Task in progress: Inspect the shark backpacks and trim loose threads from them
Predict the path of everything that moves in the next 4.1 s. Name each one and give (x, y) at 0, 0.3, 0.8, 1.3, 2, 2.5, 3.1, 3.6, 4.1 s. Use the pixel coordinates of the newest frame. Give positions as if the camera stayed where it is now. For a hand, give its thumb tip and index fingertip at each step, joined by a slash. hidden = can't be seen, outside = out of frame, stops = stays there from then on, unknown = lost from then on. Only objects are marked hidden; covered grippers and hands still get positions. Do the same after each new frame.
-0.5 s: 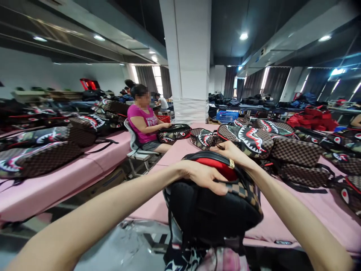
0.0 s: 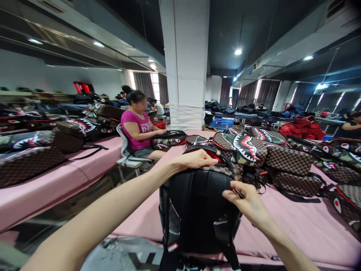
checkered shark backpack with black back panel: (200, 207) (198, 213) (207, 213) (206, 219) outside (199, 253) (198, 250) (202, 239) (204, 223)
small metal thread snips: (239, 193) (238, 198) (236, 205) (243, 199) (235, 234) (230, 254) (230, 251) (238, 202) (228, 187)
left hand: (220, 161)/(204, 169) (214, 168)/(201, 180) (165, 184)/(162, 197) (201, 204)/(201, 200) (201, 179)/(207, 182) (190, 249)/(193, 245) outside/(185, 267) (182, 199)/(178, 184) (194, 192)/(190, 181)
right hand: (223, 193)/(226, 200) (210, 204)/(209, 209) (218, 200)/(214, 200) (226, 194)/(231, 201) (229, 182)/(233, 187) (219, 253)/(230, 262) (220, 256)/(227, 264) (229, 198)/(232, 192) (219, 199)/(226, 190)

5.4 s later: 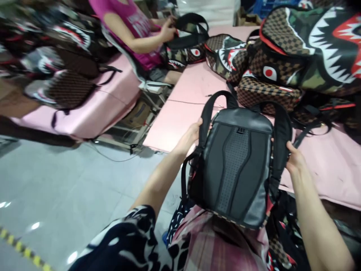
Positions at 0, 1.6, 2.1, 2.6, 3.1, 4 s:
checkered shark backpack with black back panel: (234, 166) (237, 153) (237, 155) (235, 154) (235, 154) (232, 152)
left hand: (200, 119)/(208, 122) (255, 112)/(257, 115) (257, 112)/(258, 113) (257, 112)/(258, 113) (258, 104)/(260, 107) (232, 106)/(236, 104)
right hand: (284, 140)/(275, 141) (270, 120)/(272, 113) (266, 117)/(266, 117) stops

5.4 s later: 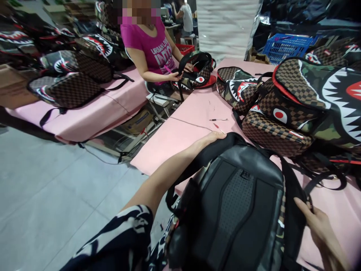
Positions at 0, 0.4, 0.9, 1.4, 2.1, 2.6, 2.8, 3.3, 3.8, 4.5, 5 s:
checkered shark backpack with black back panel: (234, 211) (231, 221) (222, 262) (221, 254) (221, 250) (221, 249) (220, 248) (220, 246) (220, 244) (221, 247) (217, 257)
small metal thread snips: hidden hidden (247, 219) (227, 203) (227, 203) (228, 196) (228, 198) (226, 198) (227, 198) (254, 214) (214, 208)
left hand: (226, 136)/(228, 139) (214, 157)/(212, 158) (215, 183)/(218, 193) (210, 184)/(213, 195) (209, 183)/(213, 192) (209, 184)/(213, 192) (208, 184)/(213, 192) (208, 183)/(213, 190) (208, 182)/(213, 190) (211, 215)/(208, 198) (210, 221)/(208, 202)
right hand: (294, 201)/(295, 203) (296, 218)/(296, 220) (258, 230)/(257, 215) (231, 210)/(229, 201) (230, 208)/(228, 200) (232, 202)/(230, 195) (230, 202)/(228, 196) (229, 202)/(227, 196) (228, 201)/(226, 197) (253, 218)/(253, 208) (216, 209)/(213, 202)

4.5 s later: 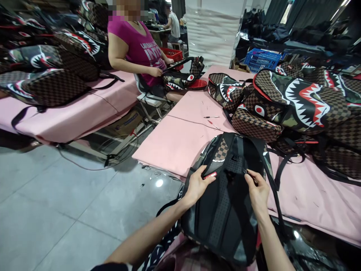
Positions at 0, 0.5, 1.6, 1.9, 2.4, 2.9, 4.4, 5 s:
checkered shark backpack with black back panel: (226, 197) (223, 201) (221, 200) (221, 202) (223, 199) (228, 196) (224, 207) (224, 205)
small metal thread snips: (246, 173) (219, 171) (236, 183) (236, 185) (235, 185) (237, 184) (241, 202) hidden
left hand: (216, 178)/(213, 170) (216, 181)/(213, 171) (187, 191)/(197, 188) (185, 208)/(192, 194) (181, 202)/(187, 189) (174, 187)/(179, 181) (220, 193)/(230, 190) (221, 189)/(229, 185)
right hand: (246, 175)/(245, 171) (221, 171)/(218, 168) (240, 182)/(240, 177) (240, 185)/(241, 181) (241, 187)/(243, 183) (240, 188)/(243, 183) (248, 194)/(238, 187) (234, 180)/(236, 181)

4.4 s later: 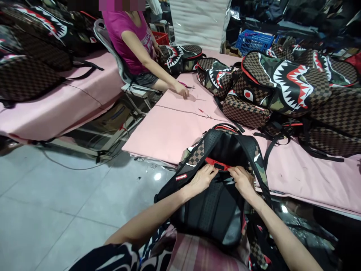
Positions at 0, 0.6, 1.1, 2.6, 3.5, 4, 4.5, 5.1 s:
checkered shark backpack with black back panel: (214, 187) (215, 185) (215, 184) (216, 185) (215, 185) (216, 180) (220, 170) (221, 161)
small metal thread snips: (230, 181) hidden hidden hidden hidden (234, 146) (262, 237) (245, 219)
left hand: (211, 175)/(220, 171) (212, 172)/(219, 167) (210, 168)/(217, 163) (217, 157)/(217, 158) (213, 157)/(215, 156) (214, 177)/(212, 182) (215, 155)/(219, 151) (192, 206)/(195, 184)
right hand: (236, 174)/(228, 169) (224, 163)/(226, 163) (224, 154)/(225, 153) (227, 154)/(228, 152) (225, 157)/(225, 158) (235, 149)/(233, 146) (251, 227)/(247, 224) (248, 213)/(245, 209)

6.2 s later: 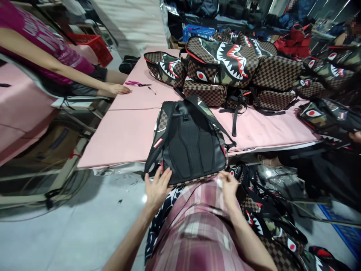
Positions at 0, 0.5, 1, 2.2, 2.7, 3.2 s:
small metal thread snips: (208, 170) (227, 154) hidden (227, 152) (237, 144) (237, 145)
left hand: (172, 183)/(175, 171) (173, 178)/(168, 168) unknown
right hand: (217, 176)/(213, 175) (223, 153)/(226, 156) (226, 153)/(228, 157) (231, 154)/(233, 151) (229, 144)/(228, 148) (228, 148)/(230, 147)

